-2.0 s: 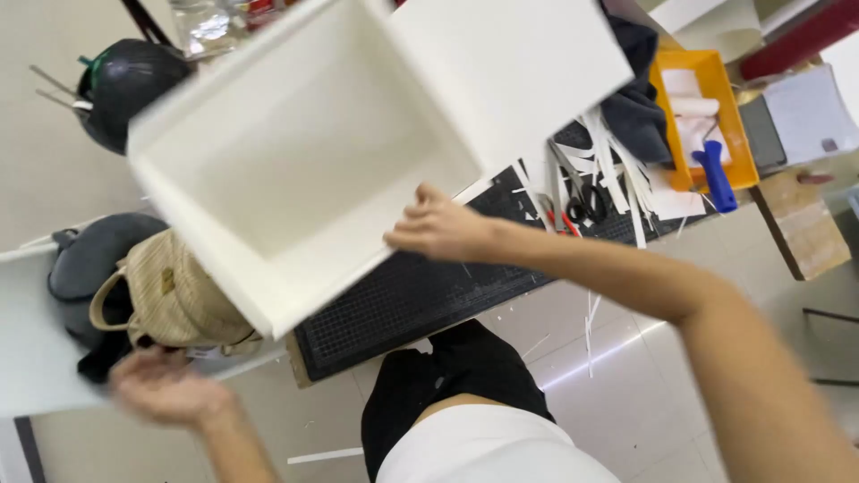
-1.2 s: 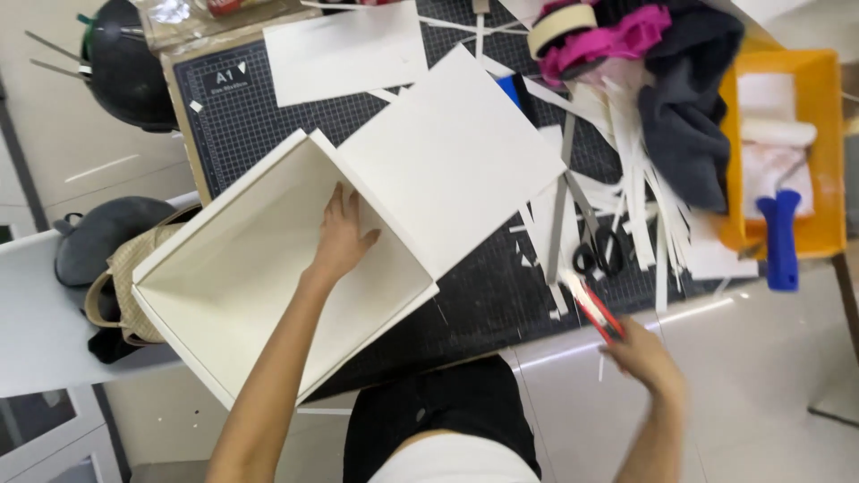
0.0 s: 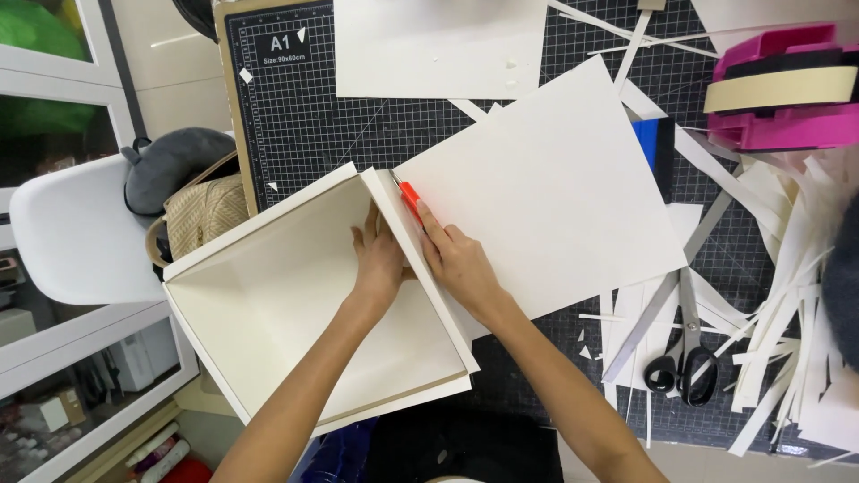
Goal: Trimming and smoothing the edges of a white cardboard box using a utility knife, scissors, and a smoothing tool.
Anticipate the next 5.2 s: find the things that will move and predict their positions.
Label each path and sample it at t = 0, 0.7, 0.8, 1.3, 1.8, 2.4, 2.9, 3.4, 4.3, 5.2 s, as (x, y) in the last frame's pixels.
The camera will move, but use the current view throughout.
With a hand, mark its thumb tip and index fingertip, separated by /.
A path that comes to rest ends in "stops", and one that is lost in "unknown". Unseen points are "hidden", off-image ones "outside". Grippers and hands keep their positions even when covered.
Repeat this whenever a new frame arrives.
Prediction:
white cardboard box: (317, 298) (318, 294) (318, 295) (319, 290) (321, 287) (321, 291) (317, 312) (272, 327) (281, 324) (278, 319)
red utility knife: (412, 201) (421, 224) (424, 232) (459, 294) (488, 348) (519, 405) (476, 249) (571, 199) (341, 229) (351, 250)
left hand: (420, 279)/(401, 209) (423, 280)/(400, 205) (423, 280)/(399, 205) (424, 279)/(398, 205) (423, 282)/(398, 206) (426, 284)/(397, 209) (273, 248)/(210, 181) (206, 358)/(148, 325) (363, 296)/(337, 221) (362, 296)/(337, 217)
right hand: (425, 239)/(417, 205) (440, 259)/(427, 229) (443, 269)/(430, 239) (478, 327)/(465, 299) (500, 381)/(490, 353) (534, 437)/(525, 408) (485, 254)/(508, 221) (557, 223)/(610, 204) (358, 251)/(353, 220) (375, 276)/(360, 248)

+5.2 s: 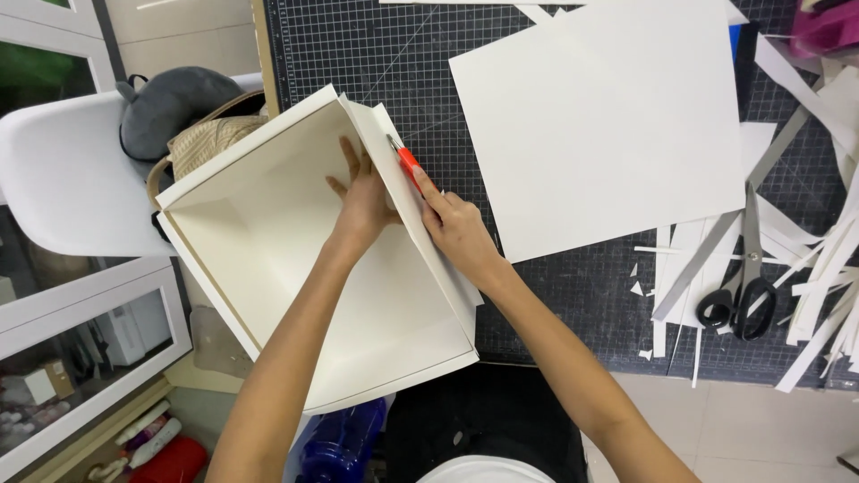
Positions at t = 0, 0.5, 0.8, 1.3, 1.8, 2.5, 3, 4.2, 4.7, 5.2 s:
white cardboard box: (319, 252) (319, 247) (316, 244) (316, 241) (318, 238) (317, 272) (312, 268) (367, 321) (369, 305) (370, 289)
red utility knife: (411, 168) (442, 224) (456, 250) (482, 299) (508, 342) (616, 256) (659, 269) stops
left hand: (409, 230)/(384, 141) (410, 227)/(380, 142) (408, 223)/(379, 142) (419, 206)/(373, 137) (416, 211)/(375, 140) (435, 378)/(446, 356) (396, 421)/(384, 416) outside/(361, 369) (409, 475)/(366, 366) (406, 469)/(367, 362)
right hand: (428, 205)/(415, 171) (462, 266)/(451, 234) (476, 292)/(465, 261) (503, 341)/(498, 314) (525, 384)/(522, 357) (619, 305)/(630, 278) outside/(541, 415) outside/(563, 405) outside/(585, 363) (505, 418)/(571, 317)

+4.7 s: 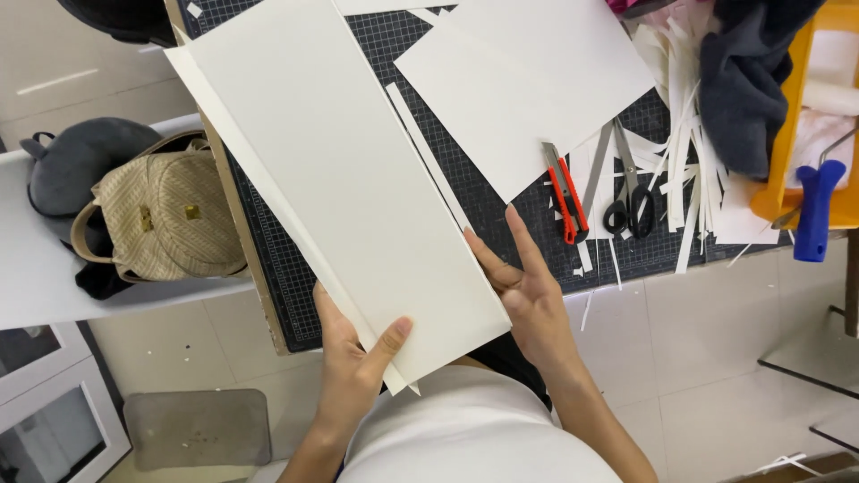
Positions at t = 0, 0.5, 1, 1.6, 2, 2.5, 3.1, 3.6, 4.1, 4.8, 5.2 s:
left hand: (404, 317)/(349, 262) (401, 316)/(349, 261) (398, 314)/(354, 264) (395, 309)/(356, 260) (392, 306)/(358, 257) (388, 309)/(350, 254) (388, 306)/(355, 251) (387, 304)/(356, 252) (393, 317)/(347, 256) (388, 309)/(321, 238) (388, 308)/(320, 242)
right hand: (510, 294)/(513, 212) (465, 254)/(493, 177) (451, 212)/(475, 139) (440, 149)/(463, 98) (396, 109)/(435, 43) (367, 66)/outside outside outside outside (703, 93)/(732, 102) (698, 94)/(740, 101)

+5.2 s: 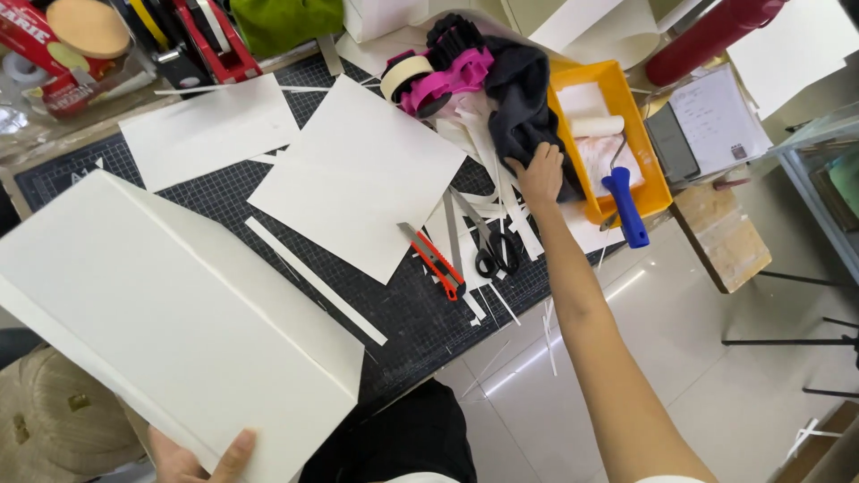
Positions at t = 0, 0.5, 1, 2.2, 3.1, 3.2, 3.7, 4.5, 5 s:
white cardboard box: (174, 329) (174, 332) (162, 343) (153, 344) (158, 339) stops
black-handled scissors: (489, 240) (489, 240) (488, 238) (429, 467) (428, 456) (427, 455) (428, 457) (406, 436) (401, 430)
left hand: (247, 436)/(165, 392) (249, 433)/(184, 386) (242, 437)/(189, 395) (238, 442)/(190, 409) stops
right hand: (508, 156)/(538, 152) (531, 180)/(521, 174) (498, 262)/(501, 229) outside/(435, 468) outside/(439, 465) outside/(438, 468) outside/(437, 471) outside/(412, 442) outside/(408, 437)

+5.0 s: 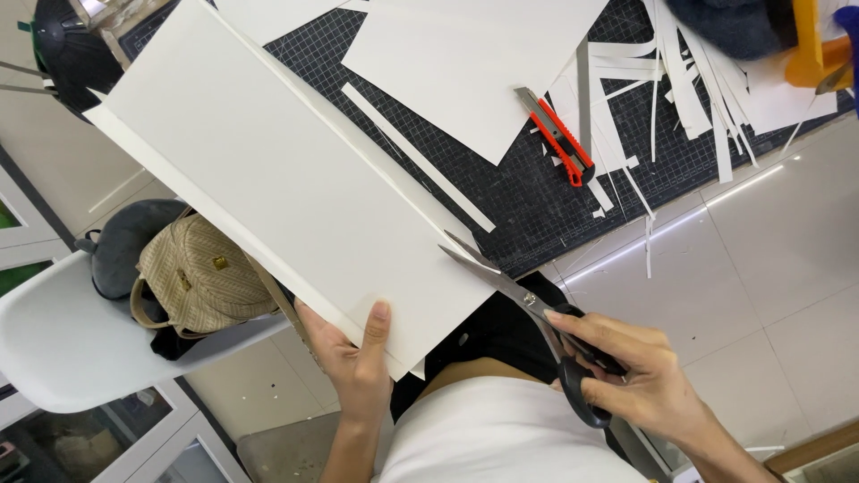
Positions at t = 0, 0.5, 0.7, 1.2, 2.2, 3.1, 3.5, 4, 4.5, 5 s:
black-handled scissors: (537, 309) (538, 307) (538, 308) (537, 311) (506, 277) (476, 246) (476, 244) (476, 243) (457, 227) (445, 216)
right hand: (560, 378)/(550, 317) (567, 374)/(554, 320) (573, 374)/(554, 322) (556, 386)/(548, 317) (534, 344)/(523, 287) (495, 320)/(481, 246) (496, 320)/(486, 249) (492, 321)/(487, 249) (479, 306)/(470, 237) (474, 288)/(460, 224)

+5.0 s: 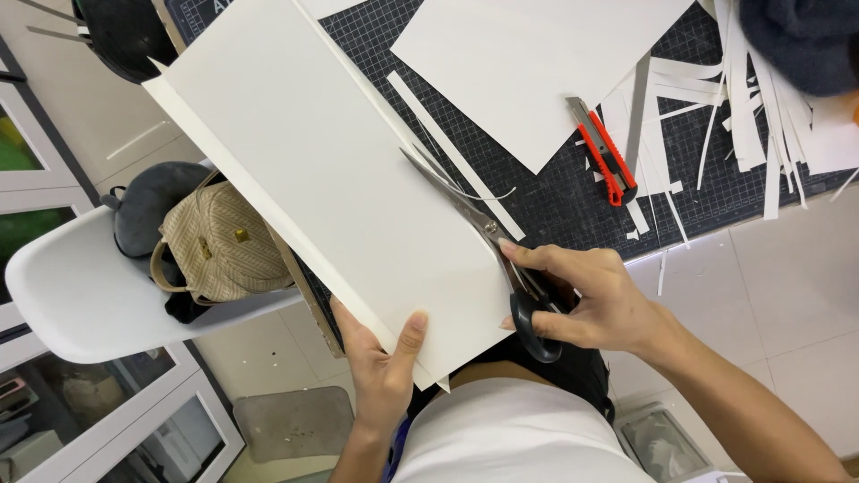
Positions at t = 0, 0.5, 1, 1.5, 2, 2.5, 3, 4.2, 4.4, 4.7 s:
white cardboard box: (336, 185) (336, 186) (335, 185) (337, 185) (341, 187) (340, 187) (341, 186) (344, 198) stops
black-handled scissors: (495, 239) (496, 237) (470, 210) (471, 207) (461, 198) (442, 172) (448, 173) (419, 140) (420, 139) (410, 129)
right hand: (515, 316)/(510, 249) (516, 314)/(513, 253) (485, 288)/(486, 224) (491, 281)/(487, 224) (477, 274)/(476, 209) (460, 253)/(455, 185) (478, 236)/(462, 185) (455, 208)/(429, 151) (452, 205)/(430, 155) (429, 208)/(420, 143)

